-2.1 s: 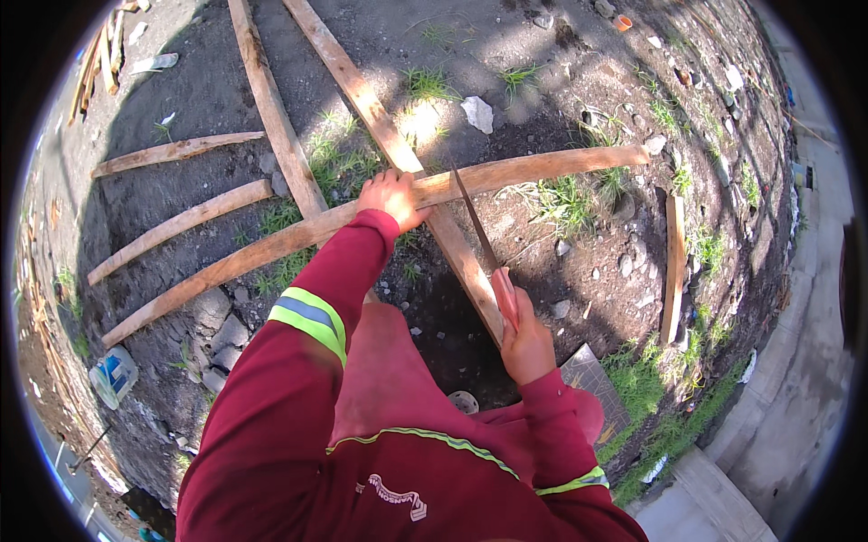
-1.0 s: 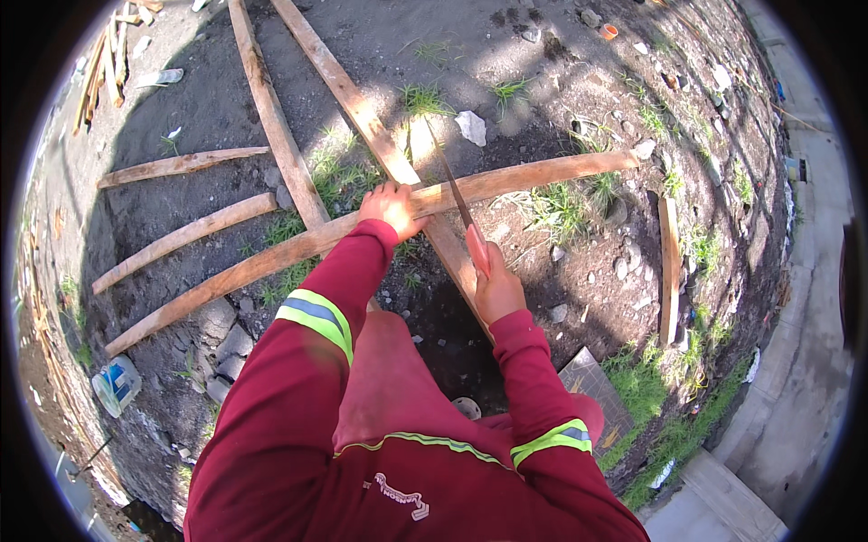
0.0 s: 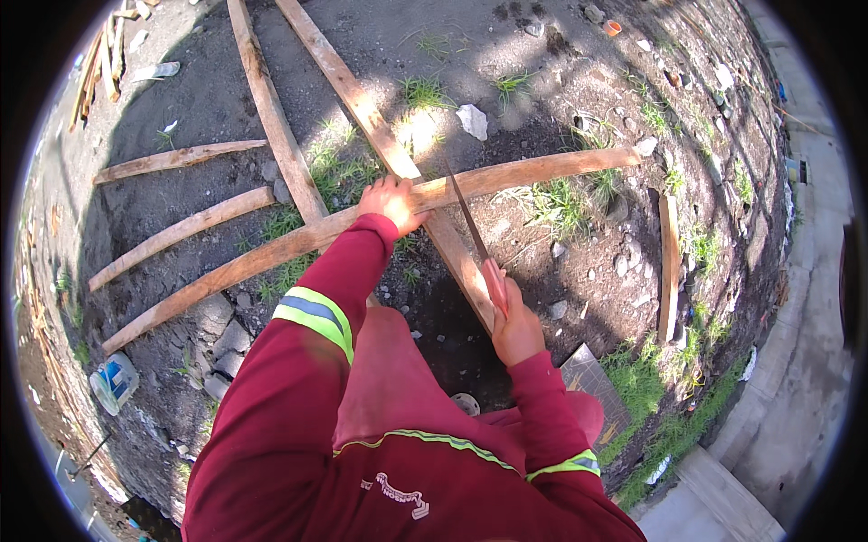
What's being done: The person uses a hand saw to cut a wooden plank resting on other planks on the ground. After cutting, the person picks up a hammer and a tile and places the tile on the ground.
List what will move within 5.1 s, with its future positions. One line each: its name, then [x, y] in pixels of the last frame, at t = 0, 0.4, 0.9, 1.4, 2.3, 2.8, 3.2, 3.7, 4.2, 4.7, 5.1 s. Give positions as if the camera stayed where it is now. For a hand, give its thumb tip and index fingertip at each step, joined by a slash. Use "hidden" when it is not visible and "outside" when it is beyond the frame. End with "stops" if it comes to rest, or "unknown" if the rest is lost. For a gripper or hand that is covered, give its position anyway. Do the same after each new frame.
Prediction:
hand saw with orange handle: [481, 247] [463, 201] [469, 220] [476, 240] [473, 228] [477, 251] [464, 213] [470, 229] [457, 214] [460, 206] [455, 201]
left hand: [425, 215]/[407, 188] [424, 215]/[406, 186] [425, 215]/[405, 186] [424, 210]/[405, 182] [423, 214]/[404, 185] [423, 213]/[404, 183] [423, 214]/[403, 185] [424, 213]/[403, 184] [420, 213]/[400, 184] [420, 211]/[401, 180] [385, 283]/[360, 239]
right hand: [499, 313]/[509, 284] [482, 272]/[491, 247] [487, 286]/[498, 258] [494, 305]/[506, 275] [488, 294]/[500, 265] [495, 318]/[506, 286] [483, 289]/[493, 260] [487, 296]/[499, 267] [473, 272]/[481, 250] [482, 287]/[487, 264] [477, 273]/[481, 251]

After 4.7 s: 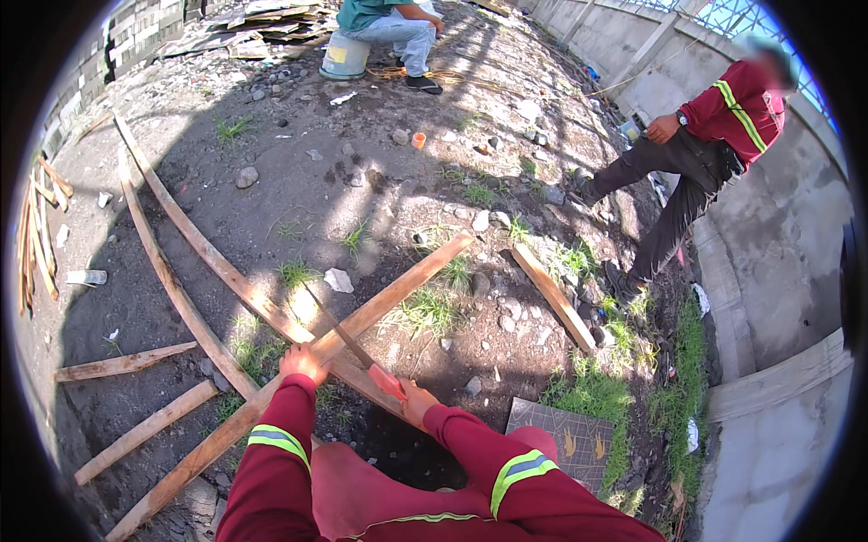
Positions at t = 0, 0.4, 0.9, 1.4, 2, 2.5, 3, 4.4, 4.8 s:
hand saw with orange handle: [357, 350] [348, 346] [415, 325] [434, 327] [449, 330] [455, 336] [457, 337] [463, 337] [464, 335]
left hand: [330, 366]/[306, 347] [326, 429]/[294, 403] [363, 471]/[327, 445] [359, 456]/[327, 433] [374, 474]/[357, 452] [373, 467]/[353, 446] [374, 468]/[355, 448] [382, 471]/[358, 448] [381, 470]/[359, 446]
right hand: [404, 402]/[399, 383] [392, 392]/[387, 375] [466, 381]/[459, 353] [479, 384]/[475, 358] [486, 387]/[484, 362] [491, 394]/[488, 369] [493, 394]/[490, 372] [503, 398]/[499, 372] [505, 401]/[501, 374]

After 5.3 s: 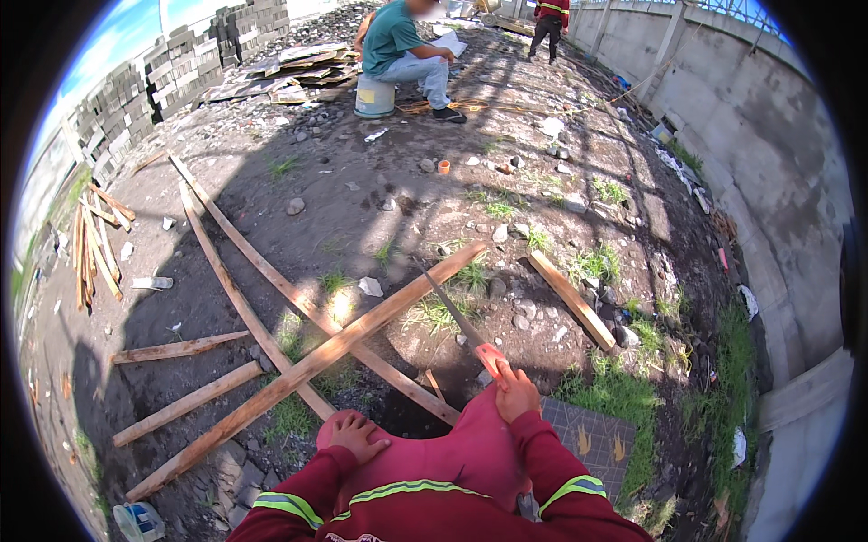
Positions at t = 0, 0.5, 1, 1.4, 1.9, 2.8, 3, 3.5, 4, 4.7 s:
hand saw with orange handle: [465, 325] [464, 326] [466, 327] [470, 330] [418, 353] [383, 338] [383, 339] [408, 367] [409, 366] [384, 338]
right hand: [502, 386]/[499, 362] [502, 386]/[499, 362] [502, 386]/[500, 361] [507, 388]/[506, 362] [458, 408]/[460, 388] [413, 376]/[414, 357] [414, 380]/[415, 361] [437, 399]/[436, 380] [433, 394]/[432, 374] [416, 380]/[417, 363]

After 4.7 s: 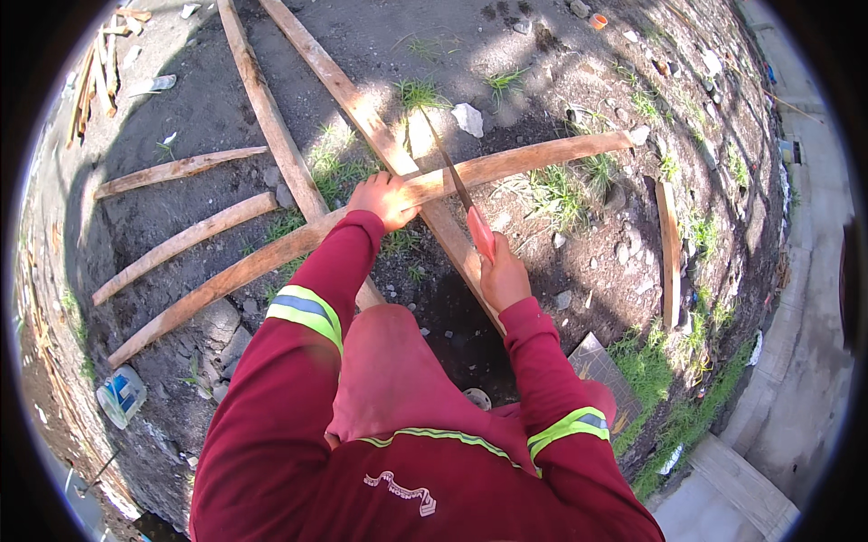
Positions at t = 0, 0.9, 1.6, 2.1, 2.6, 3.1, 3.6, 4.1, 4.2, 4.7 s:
hand saw with orange handle: [462, 194] [491, 267] [474, 227] [484, 253] [491, 269] [497, 277] [500, 285] [501, 280] [478, 233] [470, 217]
right hand: [484, 264]/[493, 244] [508, 323]/[517, 299] [493, 292]/[504, 268] [502, 314]/[512, 289] [509, 334]/[520, 306] [514, 339]/[526, 311] [520, 353]/[531, 325] [519, 341]/[530, 317] [500, 296]/[508, 273] [494, 283]/[502, 261]

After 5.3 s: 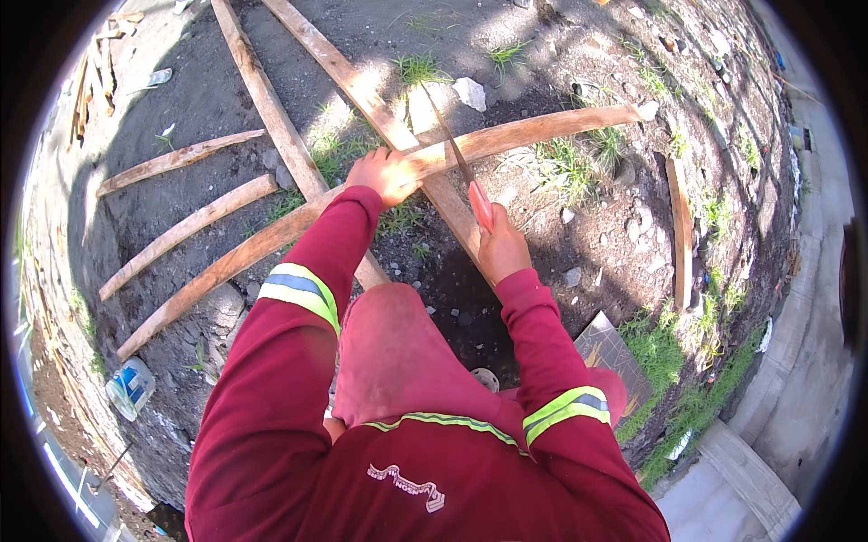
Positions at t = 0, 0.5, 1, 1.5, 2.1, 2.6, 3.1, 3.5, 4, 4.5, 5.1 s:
hand saw with orange handle: [462, 167] [466, 175] [467, 180] [475, 199] [503, 258] [502, 255] [496, 251] [497, 252] [502, 259] [501, 257] [465, 181]
right hand: [485, 234]/[494, 214] [490, 246]/[498, 229] [491, 246]/[498, 227] [497, 268]/[506, 245] [524, 325]/[536, 293] [523, 324]/[534, 293] [517, 320]/[529, 294] [518, 319]/[530, 296] [517, 318]/[528, 295] [515, 317]/[526, 294] [489, 252]/[497, 231]

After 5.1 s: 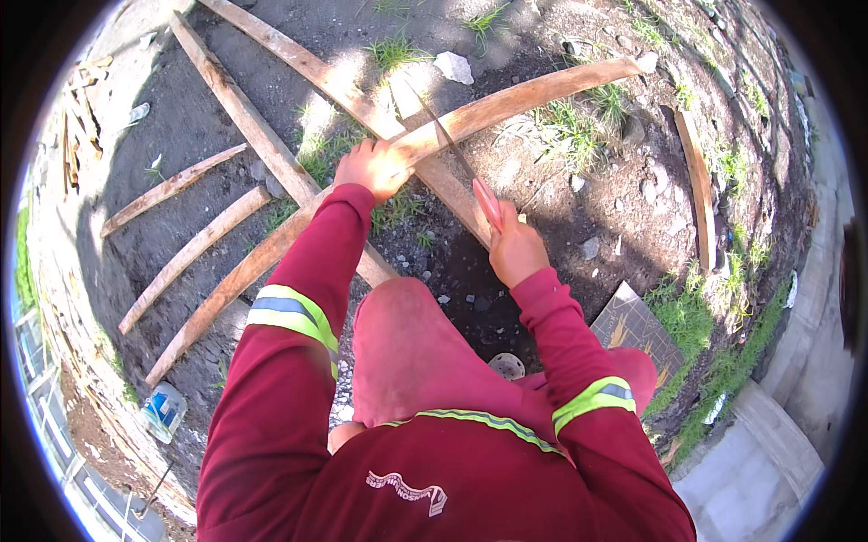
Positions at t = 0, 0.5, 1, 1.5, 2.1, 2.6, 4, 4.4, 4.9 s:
hand saw with orange handle: [460, 161] [456, 151] [457, 151] [453, 148] [480, 196] [449, 145] [505, 218] [510, 228] [510, 230]
long wooden plank: [321, 199] [320, 201] [322, 200] [321, 200] [320, 201] [304, 201] [323, 192] stops
right hand: [495, 234]/[501, 210] [491, 219]/[496, 201] [491, 220]/[499, 204] [489, 220]/[495, 203] [508, 263]/[517, 242] [490, 216]/[492, 203] [535, 287]/[543, 265] [541, 302]/[552, 280] [544, 302]/[551, 283]

